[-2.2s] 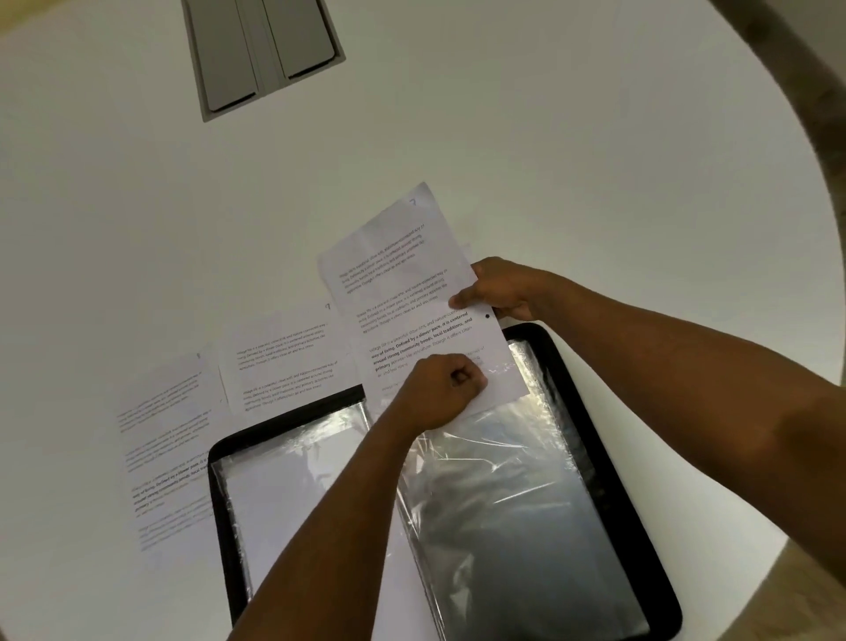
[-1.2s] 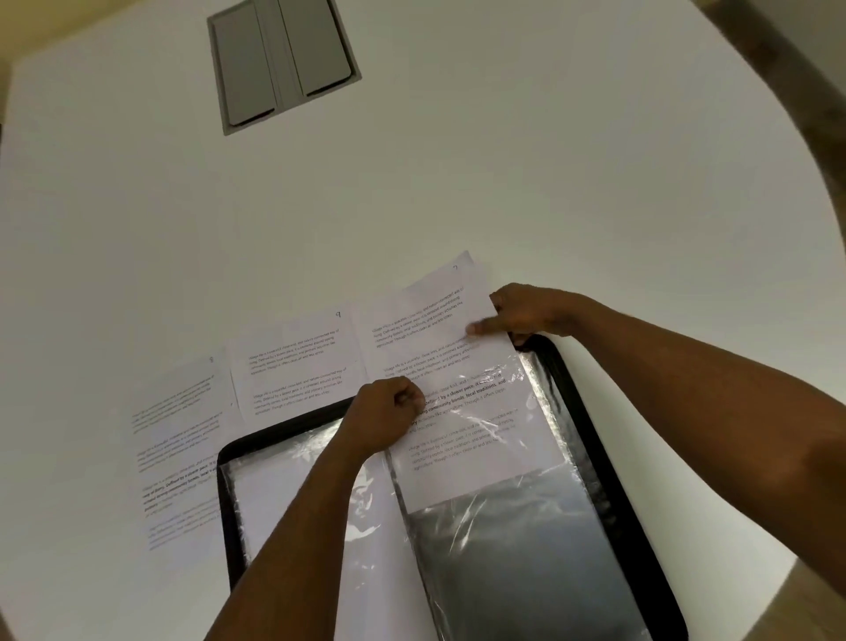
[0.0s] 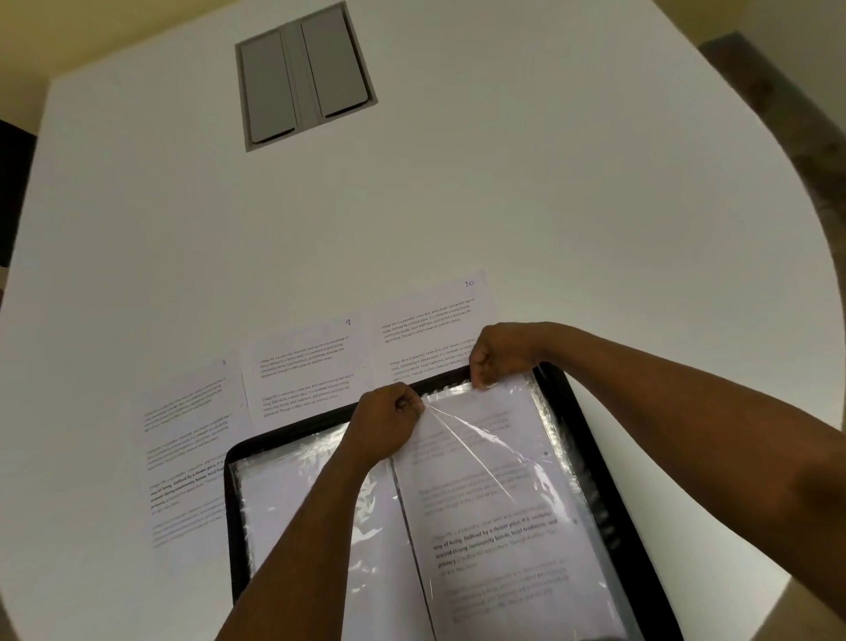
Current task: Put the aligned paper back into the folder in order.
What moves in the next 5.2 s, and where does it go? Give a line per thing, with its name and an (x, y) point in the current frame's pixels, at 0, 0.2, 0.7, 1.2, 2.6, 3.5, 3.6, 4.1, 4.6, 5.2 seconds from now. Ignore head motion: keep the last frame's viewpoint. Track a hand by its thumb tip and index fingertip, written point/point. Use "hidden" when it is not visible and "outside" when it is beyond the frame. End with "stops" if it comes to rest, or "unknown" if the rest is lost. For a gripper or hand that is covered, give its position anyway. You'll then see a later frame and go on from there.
printed sheet numbered 7: (492, 515) (502, 534) (508, 545) (500, 565) (334, 585) (327, 560) stops
printed sheet numbered 8: (189, 459) (189, 459) (189, 459) (189, 459) (189, 459) (189, 459) (189, 459) (209, 458) (186, 453) (34, 487)
clear plastic sleeve: (500, 515) (504, 521) (511, 533) (501, 555) (335, 584) (327, 555) stops
left hand: (417, 402)/(420, 407) (416, 403)/(422, 407) (428, 439)/(391, 393) (483, 566)/(459, 516) (267, 640)/(231, 585) (146, 512)/(118, 506) (151, 492)/(113, 492) (170, 458)/(130, 472) (103, 454)/(103, 453) outside
right hand: (482, 383)/(478, 390) (496, 392)/(483, 405) (516, 404)/(527, 388) (537, 501)/(562, 516) (358, 631)/(354, 547) (235, 485)/(245, 445) (215, 453)/(227, 415) (209, 399)/(232, 373) (187, 409)/(215, 373) (95, 460)/(127, 439)

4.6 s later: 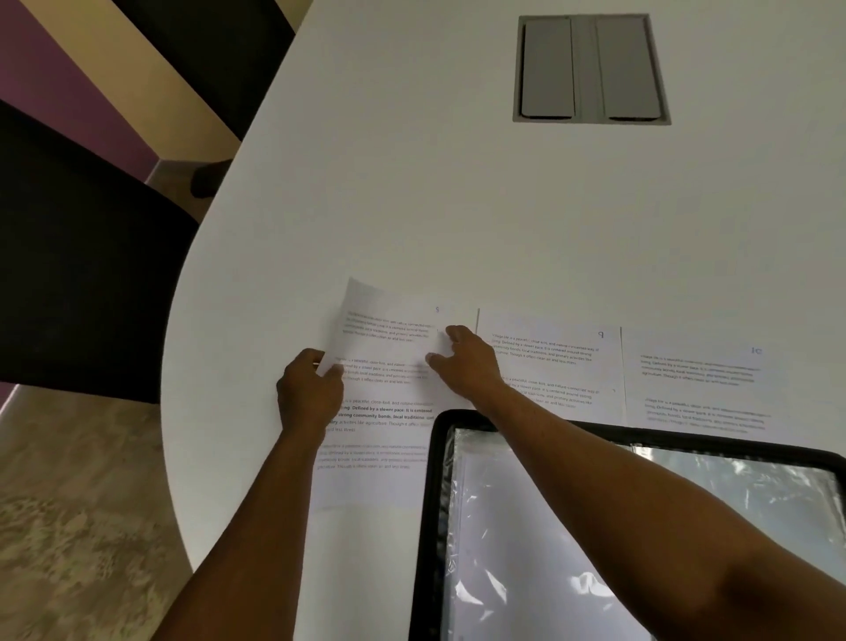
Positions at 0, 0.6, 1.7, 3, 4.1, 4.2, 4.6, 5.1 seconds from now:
printed sheet numbered 8: (390, 394) (353, 381) (788, 602) outside outside outside outside outside
clear plastic sleeve: (753, 529) (753, 529) (753, 529) (713, 606) (729, 603) (730, 603) (738, 607) (738, 604)
left hand: (337, 363)/(331, 360) (261, 373)/(263, 351) (727, 583)/(737, 582) (720, 496)/(709, 486) (752, 479)/(750, 475) (756, 475)/(751, 471) (777, 489)/(770, 493) (777, 477)/(780, 480)
right hand: (426, 353)/(449, 328) (432, 383)/(438, 370) outside outside outside outside outside outside

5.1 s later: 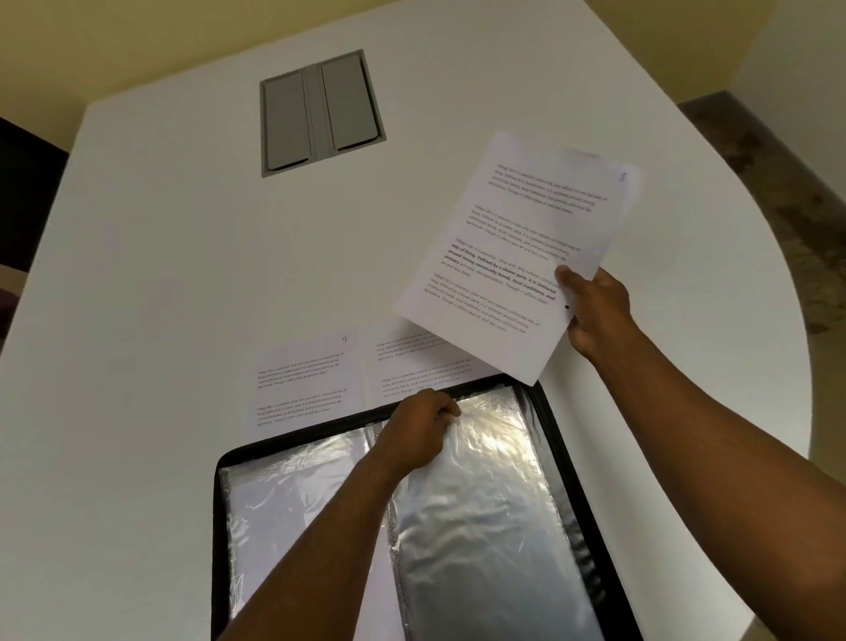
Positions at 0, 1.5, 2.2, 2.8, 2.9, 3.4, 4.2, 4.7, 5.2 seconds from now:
printed sheet numbered 8: (522, 254) (442, 318) (426, 347) (438, 349) (430, 356) (437, 401) (454, 431) (463, 461) (467, 491)
left hand: (449, 412)/(457, 412) (415, 427)/(419, 427) (414, 416)/(418, 417) (397, 423)/(404, 424) (402, 420)/(408, 422) (402, 418)/(408, 420) (427, 409)/(430, 413) stops
right hand: (554, 272)/(561, 260) (477, 315)/(480, 303) (462, 332)/(461, 320) (471, 335)/(469, 320) (463, 341)/(461, 328) (472, 378)/(466, 367) (453, 350)/(458, 351) (452, 344)/(460, 342) (456, 370)/(454, 369)

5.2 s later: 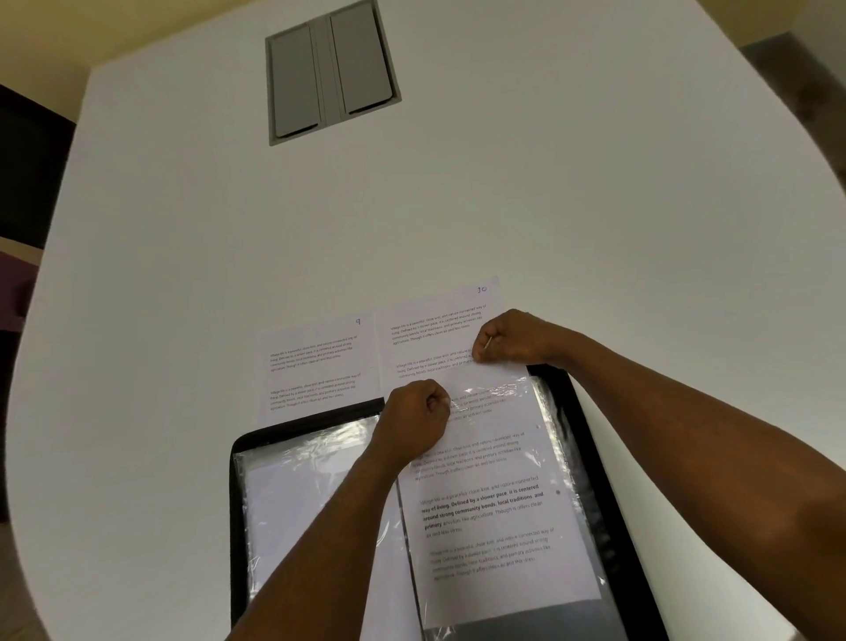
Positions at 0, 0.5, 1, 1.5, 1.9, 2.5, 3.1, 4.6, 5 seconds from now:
printed sheet numbered 8: (486, 486) (500, 534) (497, 535) (509, 543) (468, 576) (323, 592) (334, 573) (332, 546) (332, 546)
printed sheet numbered 9: (317, 369) (317, 369) (317, 369) (317, 369) (317, 369) (317, 369) (317, 369) (304, 348) (311, 338)
printed sheet numbered 10: (436, 330) (436, 330) (436, 330) (436, 330) (436, 330) (436, 330) (436, 330) (435, 316) (426, 304)
clear plastic sleeve: (497, 518) (500, 523) (500, 525) (512, 536) (471, 572) (326, 593) (336, 571) (333, 541) (333, 541)
left hand: (443, 396)/(446, 399) (441, 397)/(447, 399) (437, 401)/(442, 406) (480, 489)/(459, 442) (506, 554)/(476, 502) (244, 595)/(255, 573) (294, 588)/(269, 543) (322, 353)/(299, 324) (316, 335)/(283, 313)
right hand: (476, 357)/(474, 357) (490, 396)/(495, 402) (514, 402)/(528, 394) (524, 475)/(526, 478) (477, 503)/(474, 513) (348, 593)/(361, 537) (378, 630)/(357, 553) (400, 318)/(414, 280) (386, 290)/(399, 257)

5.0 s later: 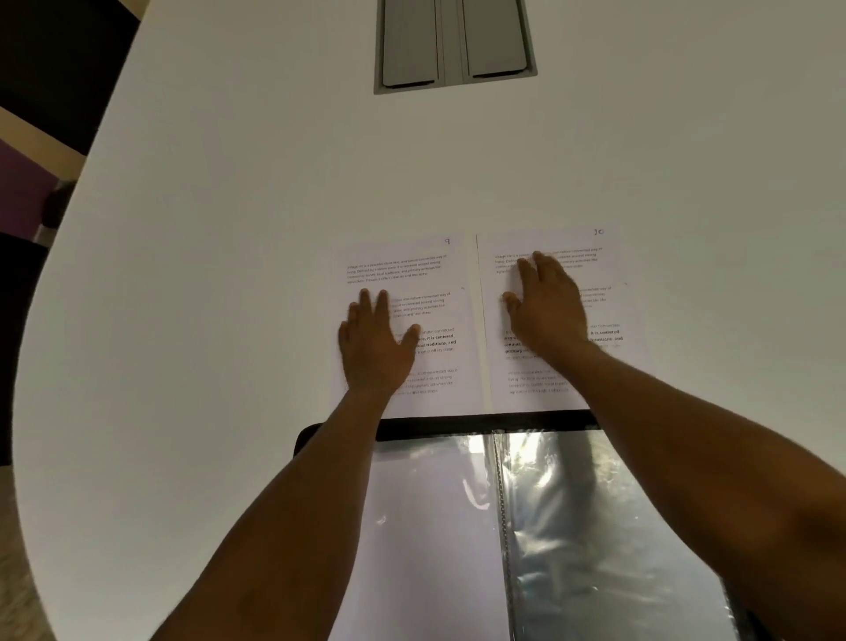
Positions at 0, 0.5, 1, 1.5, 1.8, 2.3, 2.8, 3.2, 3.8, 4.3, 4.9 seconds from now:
printed sheet numbered 9: (403, 325) (406, 332) (397, 324) (430, 257) (520, 381) (654, 592) (843, 583) (837, 540) (790, 434) (816, 353) (684, 269)
printed sheet numbered 10: (558, 317) (572, 335) stops
clear plastic sleeve: (605, 542) (605, 542) (605, 542) (605, 542) (605, 542) (605, 542) (605, 542) (605, 542) (587, 578) (600, 581) (597, 577)
left hand: (415, 324)/(379, 291) (375, 343)/(331, 350) (357, 337)/(342, 343) (361, 273)/(360, 266) (433, 386)/(436, 373) (534, 579)/(534, 560) (615, 575)/(581, 508) (593, 508)/(572, 449) (574, 482)/(576, 472) (594, 492)/(578, 476) (592, 459)/(615, 459)
right hand: (509, 290)/(528, 255) (459, 343)/(486, 326) (453, 324)/(461, 319) (516, 261)/(518, 259) (621, 369)/(617, 356) (757, 582)/(747, 564) outside outside outside outside (731, 306)/(738, 298)

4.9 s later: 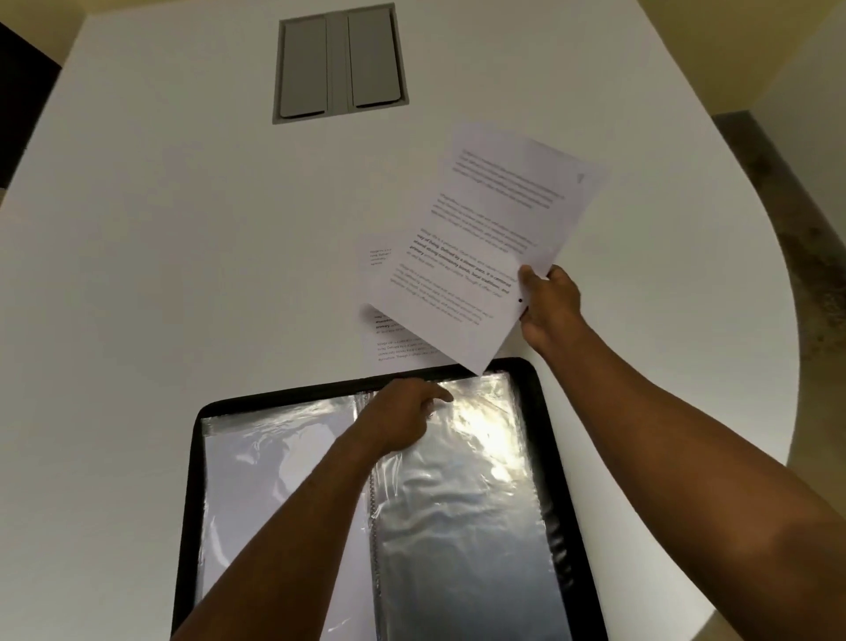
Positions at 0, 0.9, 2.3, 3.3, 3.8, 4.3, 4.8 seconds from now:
printed sheet numbered 9: (482, 244) (444, 301) (432, 371) (436, 388) (445, 422) (453, 451) (453, 492)
left hand: (426, 399)/(448, 398) (405, 393)/(411, 395) (459, 387)/(457, 390) (478, 380)/(480, 384) (478, 382)/(474, 382) (400, 399)/(411, 398) (405, 390)/(413, 388)
right hand: (518, 270)/(521, 263) (490, 297)/(489, 286) (468, 352)/(465, 345) (465, 332)/(469, 340) (462, 343)/(468, 351) (468, 359)/(467, 353) (474, 367)/(471, 369)

